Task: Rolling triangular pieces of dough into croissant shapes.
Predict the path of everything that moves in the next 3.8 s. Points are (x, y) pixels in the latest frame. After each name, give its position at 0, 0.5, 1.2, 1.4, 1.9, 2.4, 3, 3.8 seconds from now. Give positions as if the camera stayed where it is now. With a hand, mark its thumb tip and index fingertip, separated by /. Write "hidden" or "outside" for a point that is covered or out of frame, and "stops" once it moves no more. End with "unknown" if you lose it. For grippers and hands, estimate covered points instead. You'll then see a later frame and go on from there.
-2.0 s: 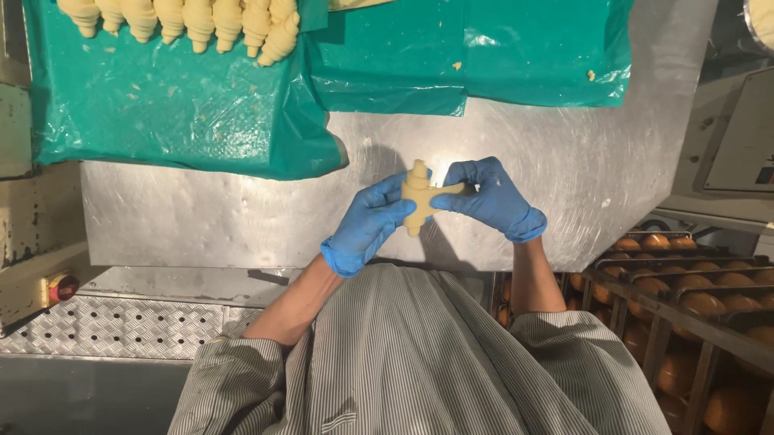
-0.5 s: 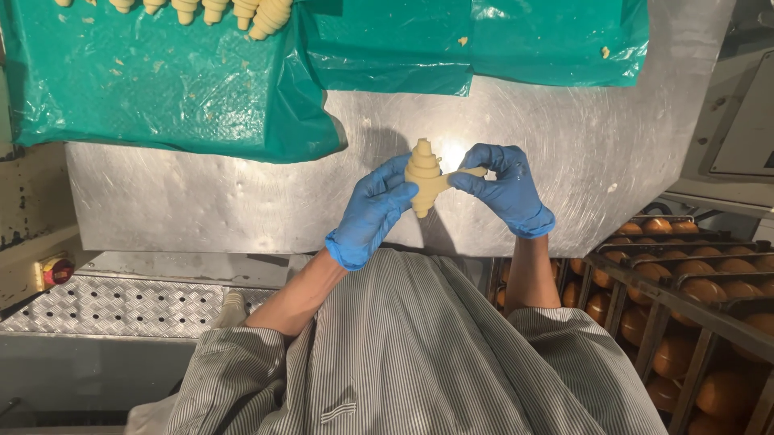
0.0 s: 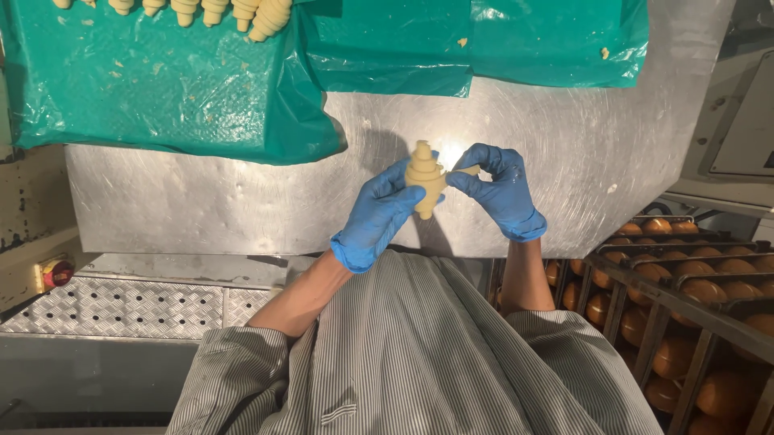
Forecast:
rolled croissant dough: (423, 179) (417, 175) (330, 182) (174, 136) outside outside stops
left hand: (419, 190)/(425, 157) (418, 190)/(419, 156) (330, 193)/(328, 159) (195, 143)/(176, 111) outside outside (33, 104)/(1, 75) (287, 131)/(286, 106)
right hand: (447, 179)/(456, 175) (437, 179)/(445, 176) (344, 160)/(342, 134) (297, 148)/(307, 102) (380, 130)/(394, 95) outside outside outside

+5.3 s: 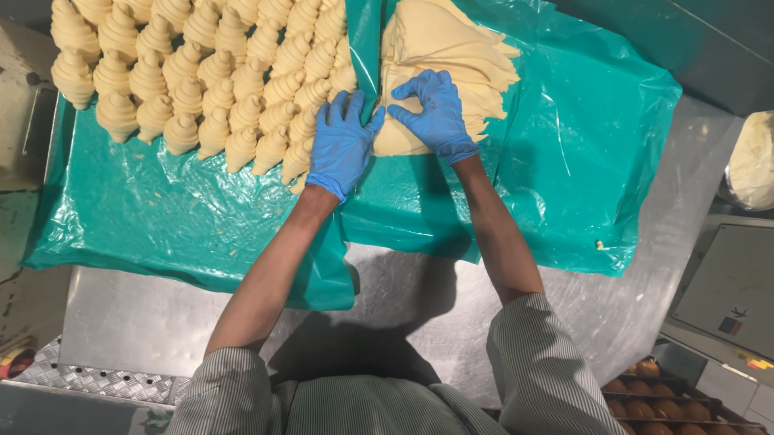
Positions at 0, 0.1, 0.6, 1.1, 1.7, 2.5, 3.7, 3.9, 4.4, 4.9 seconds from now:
croissant dough piece: hidden hidden (405, 112) (414, 95) (541, 181) (395, 304) (410, 269) (409, 265) (408, 256) (433, 257)
left hand: (367, 135)/(381, 107) (365, 137)/(380, 108) (364, 139)/(379, 110) (384, 146)/(383, 112) (419, 280)/(431, 238) (360, 325)/(381, 314) (391, 338)/(404, 316) (388, 340)/(401, 316) (396, 346)/(403, 313) (402, 348)/(410, 316)
right hand: (389, 116)/(398, 96) (388, 113)/(396, 96) (387, 115)/(392, 98) (449, 84)/(447, 85) (578, 194)/(577, 186) (402, 277)/(386, 271) (452, 172)/(437, 174) (463, 137)/(450, 142) (468, 155)/(470, 156) (407, 346)/(419, 319)

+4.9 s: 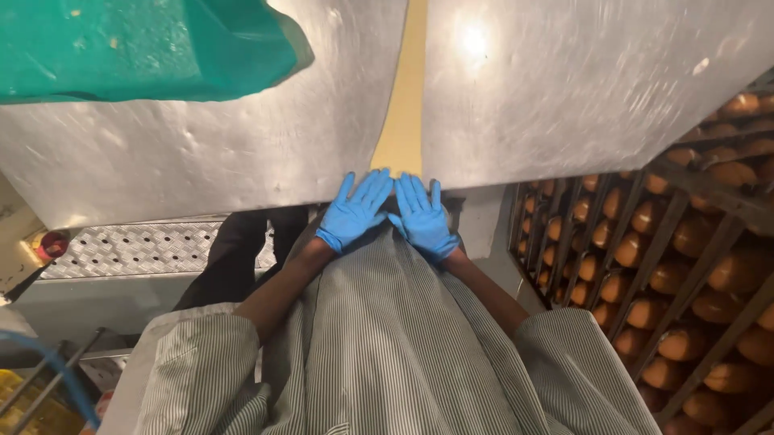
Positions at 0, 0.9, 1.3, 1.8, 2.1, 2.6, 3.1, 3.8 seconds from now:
croissant dough piece: (404, 109) (401, 112) (390, 117) (390, 148) (393, 155) (395, 163) stops
left hand: (386, 217)/(388, 179) (390, 206)/(393, 161) (392, 215)/(386, 167) (380, 196)/(387, 173) (378, 195)/(390, 180) (383, 196)/(394, 180) (391, 197)/(395, 174) (392, 183)/(402, 155)
right hand: (392, 214)/(398, 182) (391, 203)/(403, 165) (390, 198)/(392, 167) (396, 192)/(392, 177) (398, 198)/(398, 185) (396, 198)/(395, 180) (398, 197)/(401, 179) (397, 193)/(407, 153)

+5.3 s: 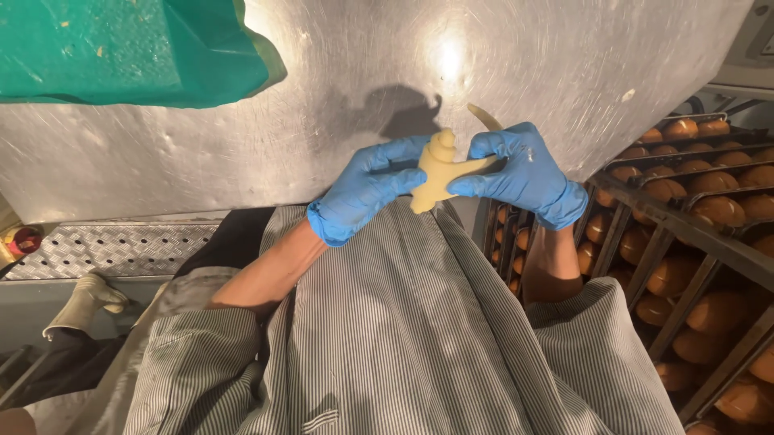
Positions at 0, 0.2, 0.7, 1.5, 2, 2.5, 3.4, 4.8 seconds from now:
croissant dough piece: (435, 170) (436, 163) (445, 164) (444, 164) (435, 173) (429, 158) (416, 165) (193, 158)
left hand: (421, 181)/(433, 144) (426, 182)/(435, 139) (434, 179)/(447, 140) (425, 178)/(444, 140) (418, 176)/(436, 139) (420, 178)/(431, 136) (417, 183)/(427, 140) (155, 168)/(156, 140)
right hand: (455, 190)/(466, 172) (454, 185)/(463, 164) (464, 182)/(482, 165) (464, 186)/(484, 168) (458, 187)/(483, 176) (457, 178)/(475, 164) (444, 175)/(454, 167) (224, 161)/(219, 111)

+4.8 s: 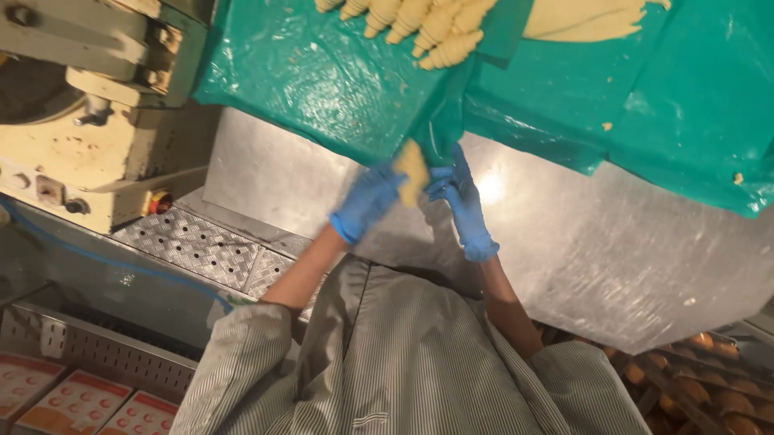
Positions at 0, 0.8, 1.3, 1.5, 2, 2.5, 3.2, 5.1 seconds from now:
croissant dough piece: (411, 173) outside outside outside outside outside outside hidden
triangular dough piece: hidden hidden hidden hidden outside outside (444, 139) (463, 108)
left hand: (397, 173)/(402, 153) outside (341, 105)/(343, 84) (385, 160)/(388, 150) (386, 150)/(386, 141) (412, 130)/(424, 117) (412, 157)/(428, 153) (428, 172)/(450, 155)
right hand: (445, 185)/(456, 148) (521, 98)/(521, 83) outside outside outside outside (457, 124)/(441, 123) unknown

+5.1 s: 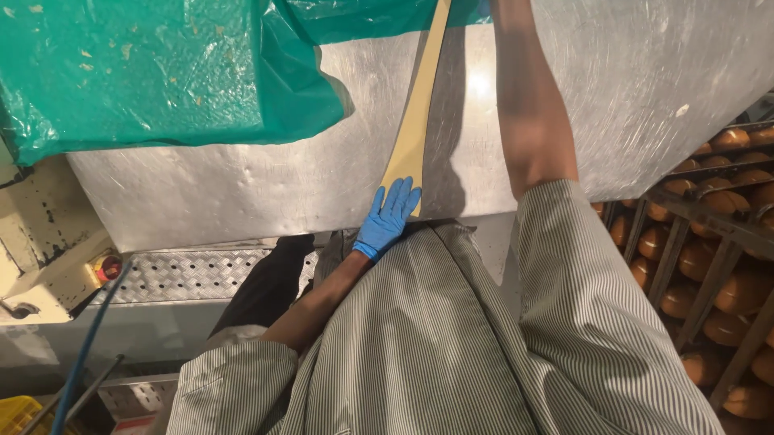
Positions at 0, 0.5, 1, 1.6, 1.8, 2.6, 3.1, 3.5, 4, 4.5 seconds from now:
triangular dough piece: (411, 130) (421, 150) (416, 156) (412, 154) (414, 149) (416, 134) (416, 143) (416, 152) (417, 159) (418, 164)
left hand: (397, 208)/(415, 185) (392, 235)/(394, 203) (394, 240)/(400, 209) (400, 241)/(403, 202) (403, 242)/(403, 199) (413, 217)/(409, 177) (397, 191)/(410, 177) (402, 192)/(410, 177) (403, 192)/(411, 172) (405, 194)/(416, 171)

